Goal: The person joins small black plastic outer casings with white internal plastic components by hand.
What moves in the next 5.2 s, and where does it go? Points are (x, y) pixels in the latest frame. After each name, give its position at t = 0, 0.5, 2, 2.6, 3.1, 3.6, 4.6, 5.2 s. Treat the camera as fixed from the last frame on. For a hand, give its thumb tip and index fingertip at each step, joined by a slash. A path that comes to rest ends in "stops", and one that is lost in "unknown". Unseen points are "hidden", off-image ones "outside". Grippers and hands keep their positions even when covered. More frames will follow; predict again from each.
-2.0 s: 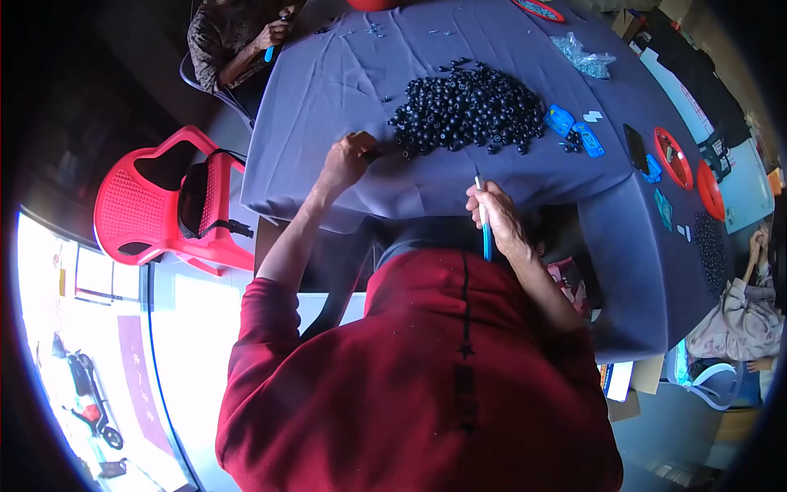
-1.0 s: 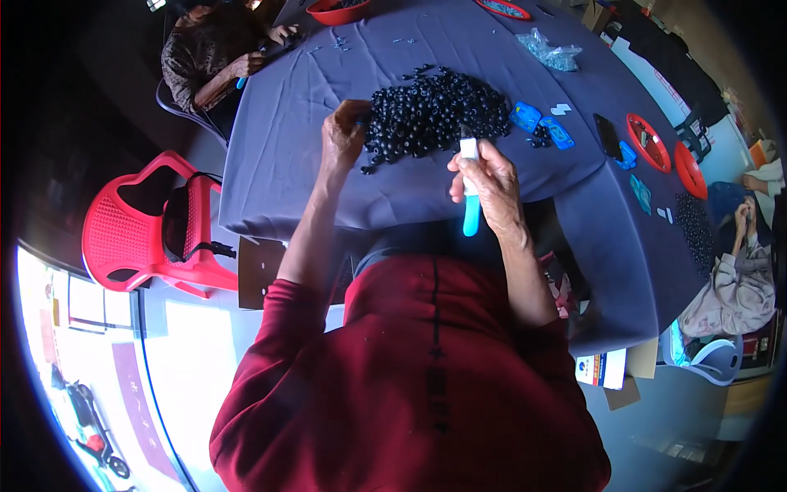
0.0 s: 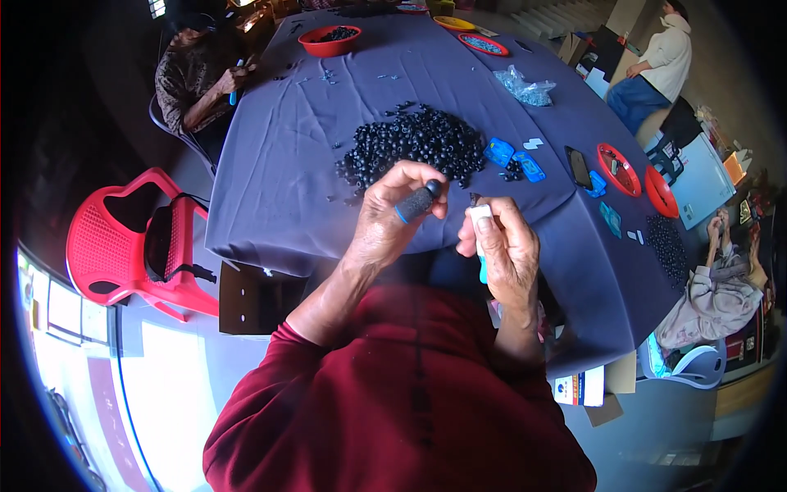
small knife with blue and white handle: (481, 231) (482, 230) (477, 225) (483, 230) (475, 230) (502, 226) (492, 242) (489, 241)
small black plastic casing: (434, 187) (448, 203) (460, 212) (457, 216) (461, 218) (465, 225) (465, 237) (459, 233)
left hand: (431, 192)/(436, 176) (443, 210)/(448, 191) (449, 221)/(460, 206) (435, 225)/(460, 209) (449, 225)/(462, 211) (451, 227)/(469, 217) (453, 237)/(468, 228) (457, 230)/(467, 228)
right hand: (485, 213)/(474, 212) (484, 222)/(477, 236) (475, 222)/(474, 232) (488, 226)/(479, 236) (475, 228)/(473, 238) (486, 223)/(485, 231) (467, 242)/(478, 231) (467, 225)/(473, 223)

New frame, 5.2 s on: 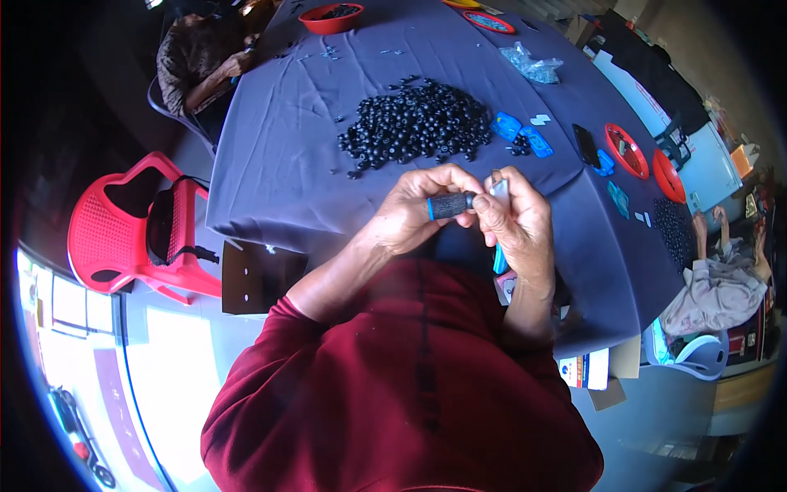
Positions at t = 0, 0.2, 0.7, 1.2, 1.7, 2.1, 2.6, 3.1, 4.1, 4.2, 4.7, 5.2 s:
small knife with blue and white handle: (500, 212) (488, 208) (479, 208) (486, 206) (480, 205) (460, 198) (472, 187) (479, 194) (478, 198) (478, 199) (494, 196) (490, 197)
small black plastic casing: (471, 200) (436, 153) (337, 148) (282, 151) stops
small black plastic casing: hidden hidden hidden hidden hidden hidden (416, 160) (448, 181) (455, 188) (456, 190) (457, 195) (455, 200)
left hand: (467, 199)/(478, 197) (425, 155)/(433, 147) (276, 148)/(276, 141) (349, 177)/(356, 168) (341, 173)/(347, 159) (338, 163)/(338, 155) (403, 155)/(419, 152) (433, 187)/(456, 176) (454, 196)/(459, 185) (456, 197)/(460, 186) (444, 198)/(466, 193) (446, 204)/(465, 193)
right hand: (478, 194)/(484, 193) (465, 198)/(472, 191) (462, 181)/(459, 192) (471, 175)/(469, 188) (466, 174)/(462, 184) (442, 183)/(445, 194) (470, 180)/(463, 198) (475, 193)/(472, 198) (472, 197)/(473, 204) (472, 198)/(476, 207) (504, 188)/(482, 209) (470, 203)/(479, 207)

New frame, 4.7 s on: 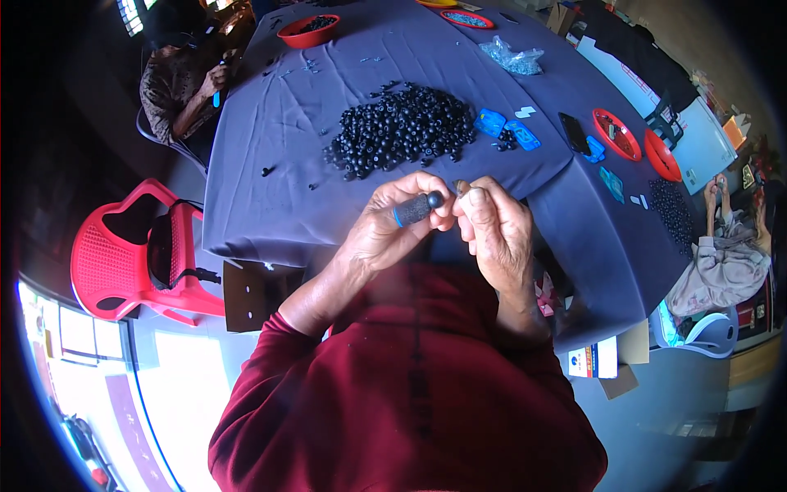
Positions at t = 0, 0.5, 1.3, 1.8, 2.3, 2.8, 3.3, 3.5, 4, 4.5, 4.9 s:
small knife with blue and white handle: (470, 197) (468, 198) (454, 197) (447, 197) (447, 196) (449, 194) (430, 195) (436, 192) (427, 197) (431, 190) (448, 193)
small black plastic casing: (435, 199) (436, 204) (416, 176) (421, 183) (424, 184) (426, 185) (331, 174) (308, 173) (269, 171) stops
left hand: (418, 205)/(442, 197) (422, 210)/(441, 197) (388, 189)/(417, 172) (403, 192)/(424, 173) (407, 194)/(426, 175) (421, 189)/(428, 181) (252, 173)/(250, 170) (261, 164)/(255, 157) (323, 146)/(331, 144) (317, 132)/(311, 129) (376, 161)/(394, 149)
right hand: (478, 188)/(460, 210) (447, 206)/(458, 209) (448, 196)/(449, 206) (445, 200)/(446, 204) (445, 198)/(446, 203) (444, 197)/(449, 207) (427, 197)/(439, 208) (431, 193)/(445, 203) (423, 200)/(435, 209) (428, 191)/(438, 201) (443, 194)/(447, 205)

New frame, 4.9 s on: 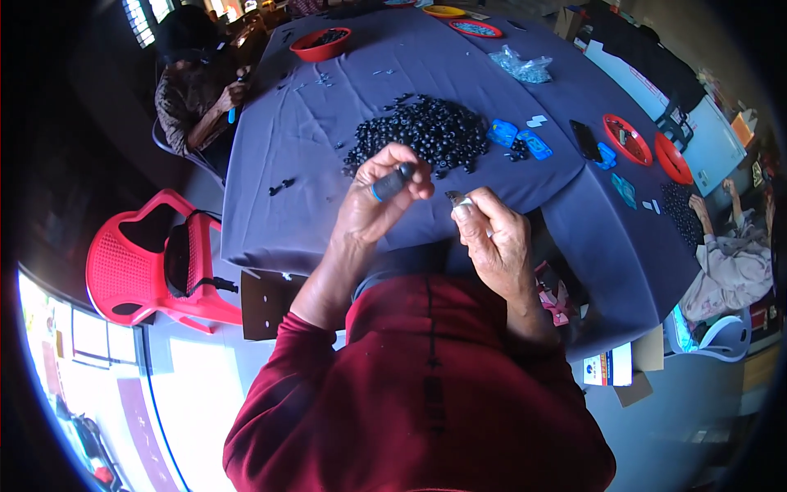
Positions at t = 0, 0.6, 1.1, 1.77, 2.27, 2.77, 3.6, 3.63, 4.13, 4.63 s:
small knife with blue and white handle: (464, 205) (466, 202) (466, 201) (472, 204) (484, 203) (491, 203) (499, 215) (499, 215) (495, 223) (478, 207)
small black plastic casing: (406, 170) (443, 196) (442, 194) (446, 196) (455, 199) (451, 202) (461, 206) (461, 206) (434, 197) (441, 196)
left hand: (394, 175)/(411, 163) (437, 206)/(445, 185) (436, 200)/(446, 184) (448, 204)/(459, 187) (463, 206)/(472, 192) (457, 200)/(472, 189) (469, 210)/(477, 200) (469, 211)/(477, 200) (432, 197)/(458, 181) (444, 198)/(463, 187)
right hand: (458, 206)/(462, 216) (465, 202)/(467, 214) (462, 203)/(469, 215) (468, 203)/(477, 213) (478, 203)/(479, 221) (488, 199)/(484, 213) (480, 199)/(486, 204) (480, 199)/(486, 205) (492, 195)/(483, 208) (477, 200)/(476, 216)

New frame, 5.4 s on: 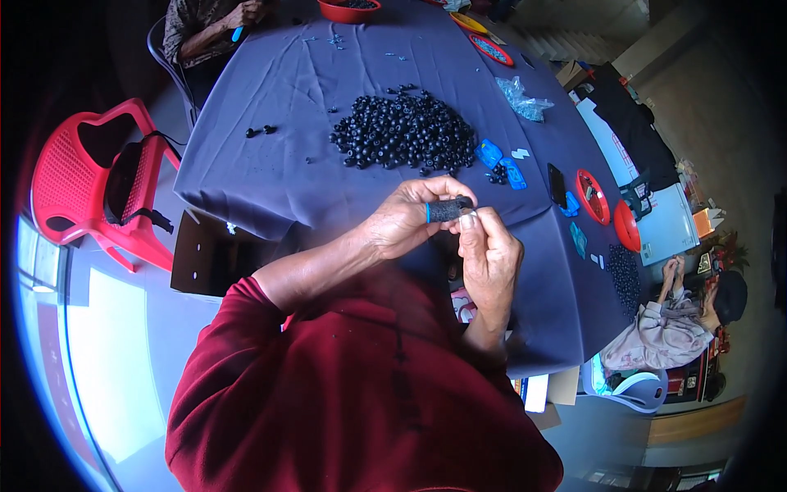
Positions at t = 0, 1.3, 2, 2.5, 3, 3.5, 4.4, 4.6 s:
small knife with blue and white handle: (467, 216) (486, 232) (473, 225) (472, 223) (472, 222) (482, 208) (477, 212) (478, 212)
small black plastic casing: (465, 204) (466, 213) (331, 140) (285, 120) stops
small black plastic casing: hidden hidden hidden hidden (378, 144) (451, 168) (459, 197) (459, 198)
left hand: (457, 208)/(471, 200) (452, 206)/(469, 215) (278, 116)/(275, 113) (348, 166)/(351, 156) (372, 147)/(380, 142) (450, 175)/(457, 162) (454, 204)/(464, 193) (455, 203)/(465, 192)
right hand: (473, 211)/(465, 226) (467, 214)/(473, 222) (465, 195)/(460, 210) (462, 196)/(458, 209) (471, 193)/(460, 205) (482, 203)/(467, 215) (474, 210)/(473, 222) (472, 210)/(474, 224)

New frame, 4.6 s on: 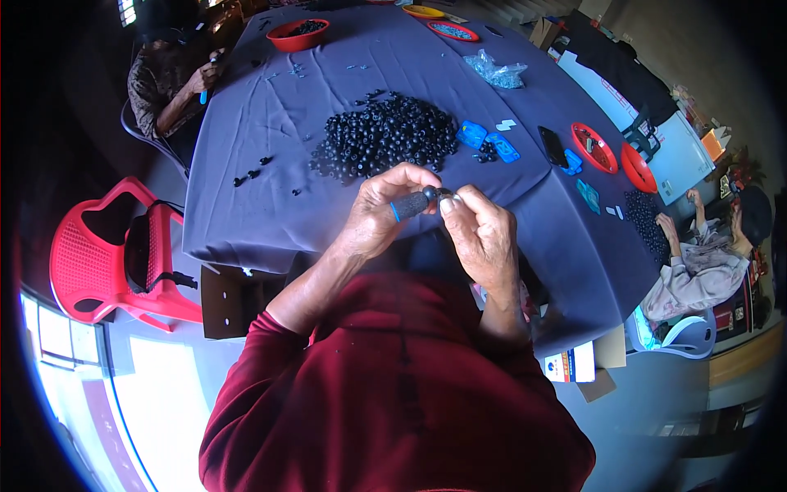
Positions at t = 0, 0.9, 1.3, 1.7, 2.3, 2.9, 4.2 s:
small knife with blue and white handle: (453, 200) (440, 209) (466, 201) (462, 204) (462, 211) (463, 226) (439, 222)
small black plastic casing: (429, 192) (434, 196) (426, 202) (434, 205) (424, 201) (431, 211) hidden
left hand: (426, 199)/(435, 184) (423, 205)/(436, 192) (418, 207)/(434, 192) (425, 209)/(440, 192) (415, 205)/(433, 190) (436, 220)/(439, 203) (308, 155)/(300, 154)
right hand: (444, 201)/(454, 213) (434, 212)/(441, 219) (463, 196)/(455, 211) (440, 206)/(447, 212) (435, 218)/(446, 212) (439, 210)/(449, 220) (423, 194)/(421, 208)

